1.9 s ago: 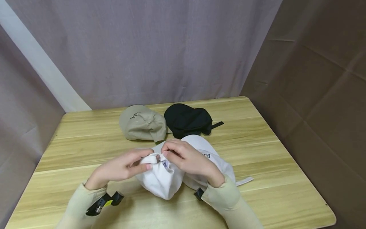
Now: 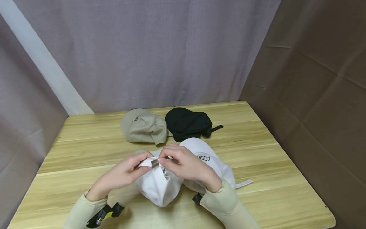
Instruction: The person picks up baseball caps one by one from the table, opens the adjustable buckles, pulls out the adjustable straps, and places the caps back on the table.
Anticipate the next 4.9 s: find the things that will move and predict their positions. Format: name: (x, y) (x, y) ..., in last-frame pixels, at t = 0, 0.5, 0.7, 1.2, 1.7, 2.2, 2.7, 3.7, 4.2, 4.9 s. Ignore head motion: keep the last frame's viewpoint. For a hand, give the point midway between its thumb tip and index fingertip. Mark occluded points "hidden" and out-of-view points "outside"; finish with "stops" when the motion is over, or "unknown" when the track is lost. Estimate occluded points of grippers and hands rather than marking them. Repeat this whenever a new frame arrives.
left hand: (160, 166) (159, 165) (159, 166) (158, 166) (160, 169) (156, 168) (155, 168) (155, 169) (156, 171) (153, 169)
right hand: (167, 162) (171, 161) (172, 161) (172, 162) (172, 164) (168, 165) (171, 164) (175, 163) stops

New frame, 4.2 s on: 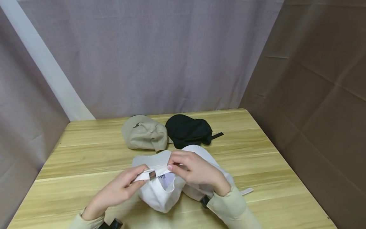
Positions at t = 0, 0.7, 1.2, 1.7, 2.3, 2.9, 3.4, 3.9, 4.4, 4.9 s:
left hand: (156, 178) (153, 176) (153, 176) (153, 174) (150, 175) (149, 174) (149, 177) (149, 179) (150, 176) (152, 177)
right hand: (176, 169) (176, 168) (178, 167) (179, 166) (178, 167) (178, 168) (179, 166) (180, 165) (181, 163) (182, 163)

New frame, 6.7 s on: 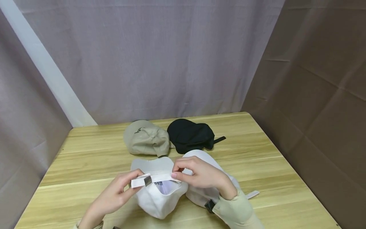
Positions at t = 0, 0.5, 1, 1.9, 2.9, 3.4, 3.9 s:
white COLORADO baseball cap: (160, 192) (160, 193) (161, 193) (159, 192) (157, 190) (151, 188) (148, 187)
left hand: (152, 185) (152, 187) (150, 188) (145, 186) (143, 185) (132, 181) (129, 181)
right hand: (180, 176) (182, 176) (185, 171) (187, 170) (187, 170) (194, 162) (193, 161)

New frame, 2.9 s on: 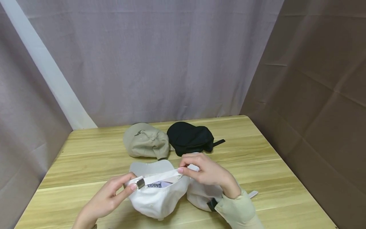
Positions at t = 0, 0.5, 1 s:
white COLORADO baseball cap: (157, 192) (151, 190) (148, 189)
left hand: (143, 187) (132, 182) (129, 182)
right hand: (187, 172) (193, 164) (193, 163)

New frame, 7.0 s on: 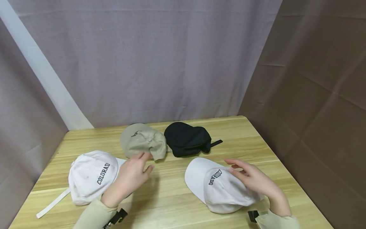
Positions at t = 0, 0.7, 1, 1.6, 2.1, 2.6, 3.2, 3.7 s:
white COLORADO baseball cap: (222, 186) (211, 188) (190, 195) (187, 197) (186, 196) (185, 187) (169, 170) (162, 162)
left hand: (158, 162) (193, 189) (187, 200) (186, 203) (192, 208) (179, 186) (163, 167) (152, 163)
right hand: (232, 165) (212, 179) (188, 185) (207, 169) (213, 182) (207, 168) (198, 160) (191, 161)

